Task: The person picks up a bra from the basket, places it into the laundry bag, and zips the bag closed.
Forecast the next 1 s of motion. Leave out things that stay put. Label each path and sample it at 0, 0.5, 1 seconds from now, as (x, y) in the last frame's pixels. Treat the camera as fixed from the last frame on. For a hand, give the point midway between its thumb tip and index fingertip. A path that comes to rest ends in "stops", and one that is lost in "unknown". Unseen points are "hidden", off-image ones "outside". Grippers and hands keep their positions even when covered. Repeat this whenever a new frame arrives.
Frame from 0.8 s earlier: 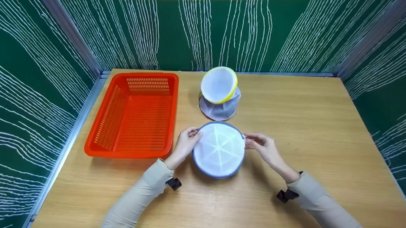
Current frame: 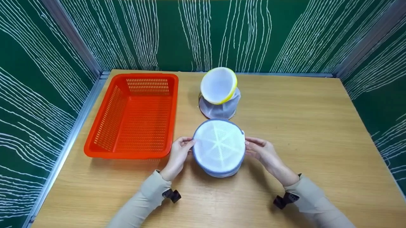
white mesh laundry bag with blue rim: (219, 148) (222, 138) (224, 129)
left hand: (202, 139) (206, 125) (208, 117)
right hand: (252, 139) (258, 129) (258, 121)

